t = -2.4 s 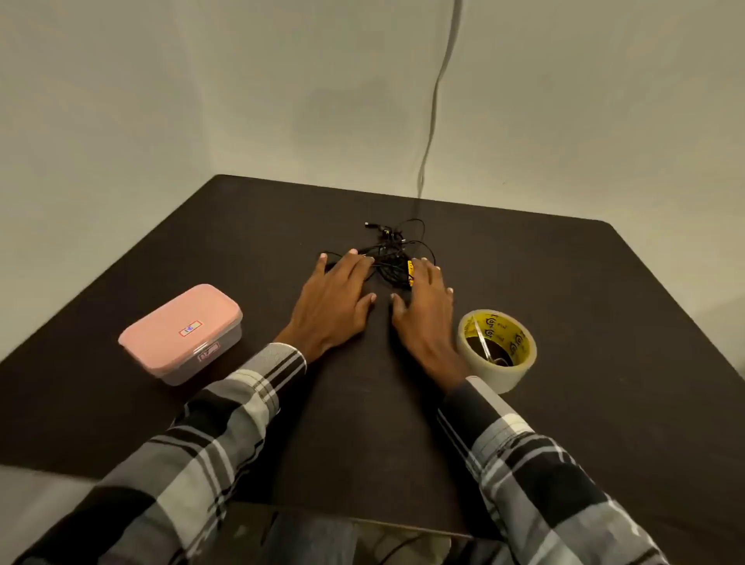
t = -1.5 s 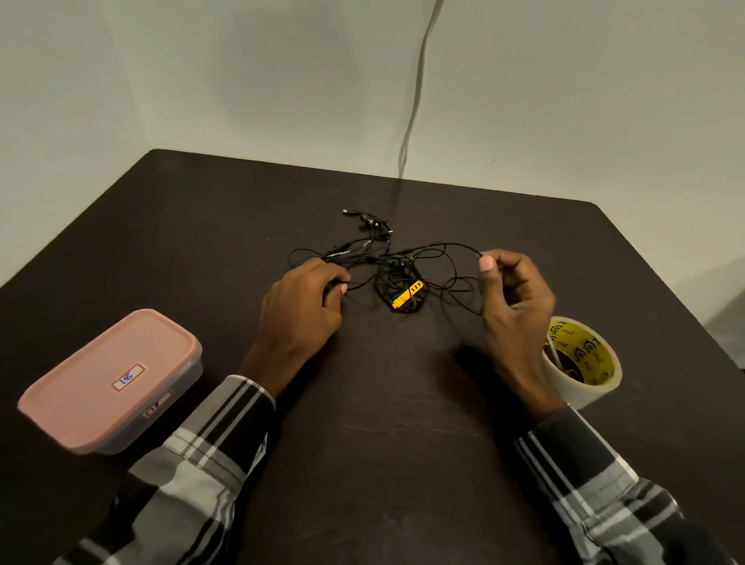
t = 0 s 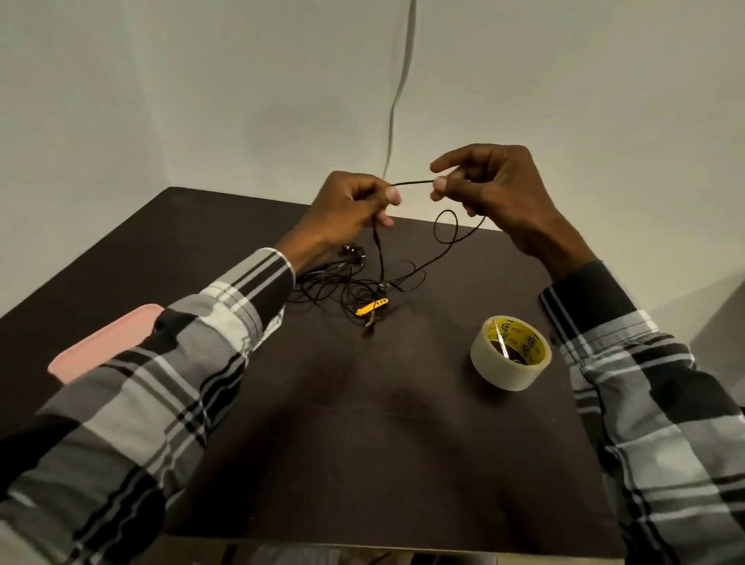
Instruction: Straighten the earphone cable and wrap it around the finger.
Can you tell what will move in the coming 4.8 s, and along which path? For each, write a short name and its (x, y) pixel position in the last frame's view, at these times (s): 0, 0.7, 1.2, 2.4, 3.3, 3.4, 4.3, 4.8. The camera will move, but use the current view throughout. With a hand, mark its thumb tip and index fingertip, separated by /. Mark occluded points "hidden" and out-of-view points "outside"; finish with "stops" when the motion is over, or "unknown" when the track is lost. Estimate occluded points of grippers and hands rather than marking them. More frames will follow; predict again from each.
black earphones with yellow earbuds: (402, 233) (408, 220) (385, 211) (336, 183) (381, 225) (383, 225) (335, 213) (378, 258)
left hand: (394, 195)/(399, 206) (308, 198)/(302, 219) (370, 153)/(380, 169) (277, 82)/(298, 110) (418, 170)/(419, 192) (418, 171)/(420, 188) (334, 139)/(332, 155) (412, 173)/(404, 190)
right hand: (437, 181)/(435, 172) (559, 140)/(553, 135) (428, 163)/(426, 158) (508, 168)/(496, 166) (449, 240)/(431, 222) (448, 244)/(430, 225) (495, 224)/(486, 219) (429, 216)/(422, 191)

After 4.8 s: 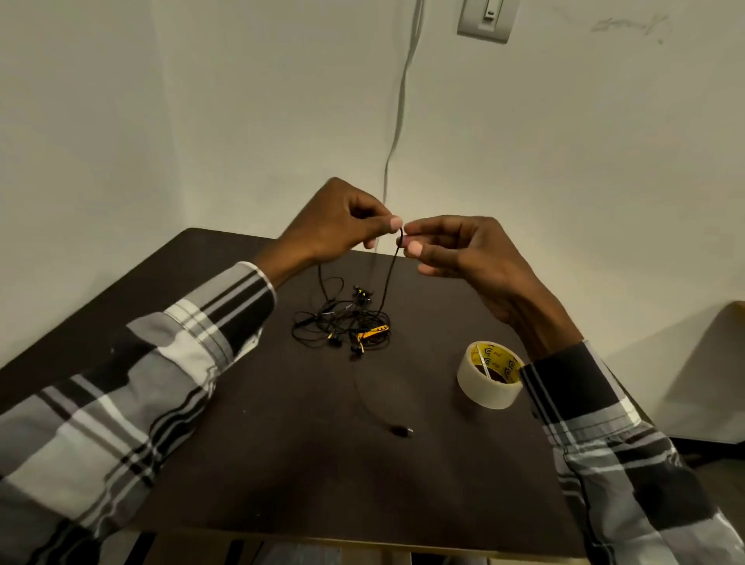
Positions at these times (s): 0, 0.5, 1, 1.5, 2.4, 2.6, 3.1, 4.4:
black earphones with yellow earbuds: (372, 285) (393, 231) (370, 290) (400, 259) (393, 283) (399, 283) (390, 300) (408, 291)
left hand: (399, 218)/(393, 231) (332, 189)/(328, 203) (382, 222)/(377, 236) (331, 194)/(328, 210) (371, 196)/(367, 212) (361, 202)/(361, 213) (388, 189)/(388, 201) (351, 242)/(345, 249)
right hand: (412, 251)/(407, 232) (485, 220)/(480, 216) (387, 246)/(387, 222) (488, 217)/(487, 212) (453, 176)/(446, 179) (489, 171)/(482, 174) (406, 188)/(402, 195) (431, 174)/(429, 181)

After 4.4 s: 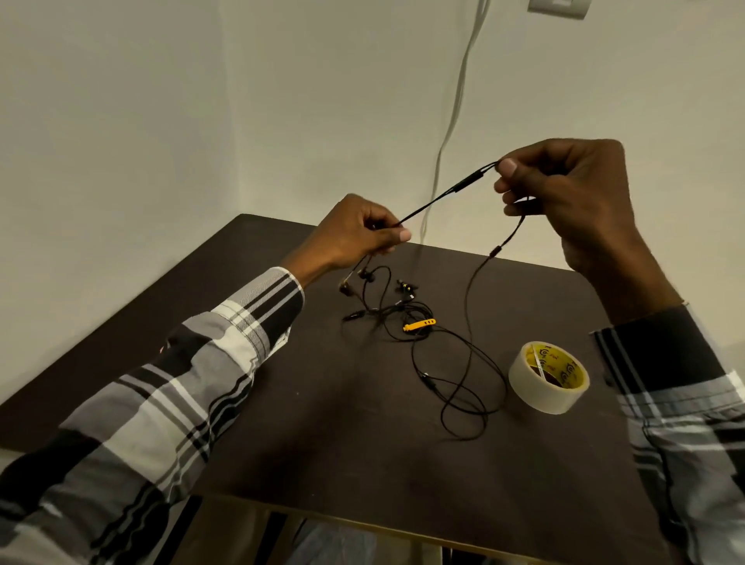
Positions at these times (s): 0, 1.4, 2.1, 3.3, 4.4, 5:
black earphones with yellow earbuds: (468, 285) (485, 306) (486, 283) (451, 279) (430, 263) (439, 311)
left hand: (409, 233)/(402, 240) (403, 312)/(425, 289) (415, 254)/(428, 260) (377, 251)/(388, 259) (347, 216)/(351, 212) (442, 251)/(452, 244)
right hand: (503, 163)/(500, 171) (484, 165)/(481, 174) (516, 149)/(514, 157) (499, 236)/(494, 233) (511, 232)/(515, 255) (454, 232)/(457, 265)

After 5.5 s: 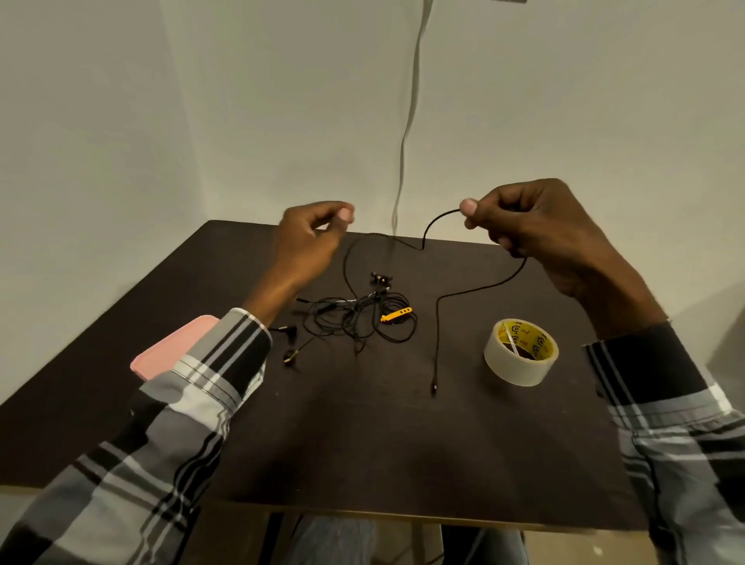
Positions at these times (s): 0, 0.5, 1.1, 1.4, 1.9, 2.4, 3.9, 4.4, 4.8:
black earphones with yellow earbuds: (402, 250) (395, 258) (402, 316) (403, 345) (406, 346) (396, 337) (372, 337) (418, 261) (409, 261)
left hand: (348, 213)/(354, 210) (339, 201)/(342, 193) (421, 238)/(428, 233) (390, 222)/(395, 219) (410, 231)/(415, 241) (389, 195)/(396, 209) (410, 226)/(403, 242) (416, 261)/(413, 270) (415, 233)/(409, 244)
right hand: (464, 198)/(467, 226) (464, 213)/(465, 239) (435, 227)/(438, 250) (454, 235)/(452, 250) (429, 247)/(426, 258) (422, 261)/(406, 265) (418, 275)/(401, 281) (543, 162)/(525, 151) (426, 263)/(413, 262)

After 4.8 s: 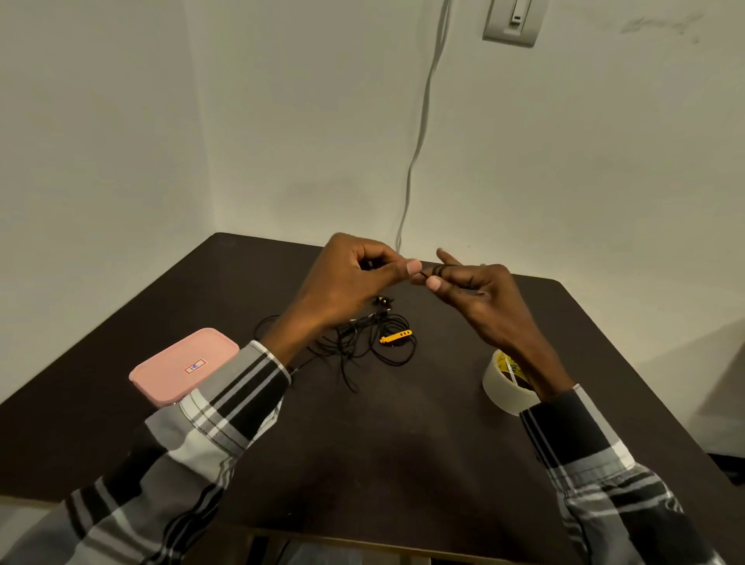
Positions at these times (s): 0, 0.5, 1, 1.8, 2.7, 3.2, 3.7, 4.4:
black earphones with yellow earbuds: (413, 285) (482, 251) (437, 273) (484, 229) (473, 260) (448, 265) (418, 322) (411, 352)
left hand: (421, 259)/(414, 269) (409, 264)/(406, 277) (423, 274)/(417, 294) (421, 272)/(421, 294) (410, 265)/(413, 284) (413, 303)/(411, 313) (406, 294)/(406, 297) (408, 309)/(426, 316)
right hand: (430, 287)/(417, 286) (556, 219)/(542, 218) (423, 279)/(408, 283) (533, 193)/(514, 186) (512, 231)/(501, 240) (437, 259)/(422, 270) (417, 325)/(403, 343) (426, 319)/(420, 339)

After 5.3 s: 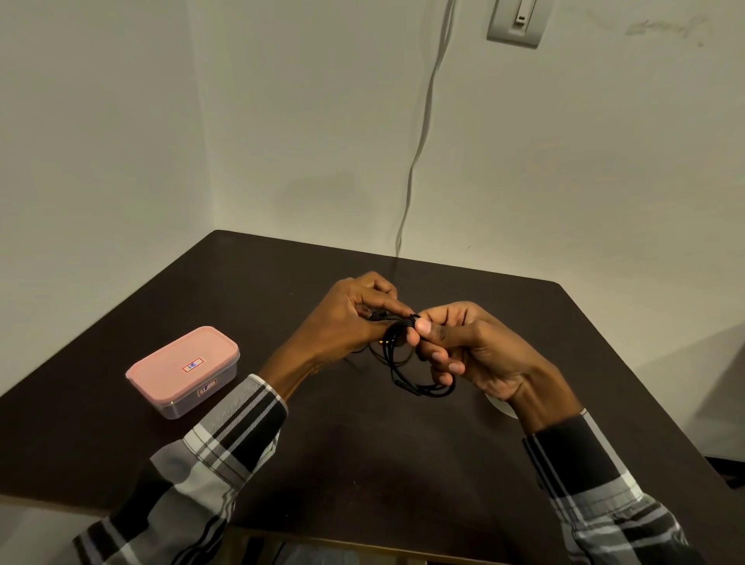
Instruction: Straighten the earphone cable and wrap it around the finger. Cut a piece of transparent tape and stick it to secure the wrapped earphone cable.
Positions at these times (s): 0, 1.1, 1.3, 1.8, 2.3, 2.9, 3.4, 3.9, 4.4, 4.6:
black earphones with yellow earbuds: (417, 355) (413, 354) (396, 351) (380, 376) (372, 406) stops
small metal scissors: hidden hidden hidden (510, 374) (510, 374) (510, 374) (510, 374) (510, 374) (514, 358) (502, 331)
left hand: (404, 326)/(418, 311) (403, 337)/(411, 334) (389, 321)/(401, 330) (363, 352)/(368, 351) (360, 382)/(362, 382) (358, 368)/(355, 368) (347, 349)/(350, 355) (366, 337)/(368, 339) (375, 335)/(377, 338) (404, 338)/(405, 340)
right hand: (413, 325)/(408, 343) (414, 320)/(409, 340) (411, 319)/(398, 339) (397, 356)/(388, 348) (387, 385)/(385, 384) (385, 385)/(388, 384) (400, 361)/(398, 367) (511, 349)/(513, 348) (506, 361)/(510, 355) (490, 329)/(493, 326)

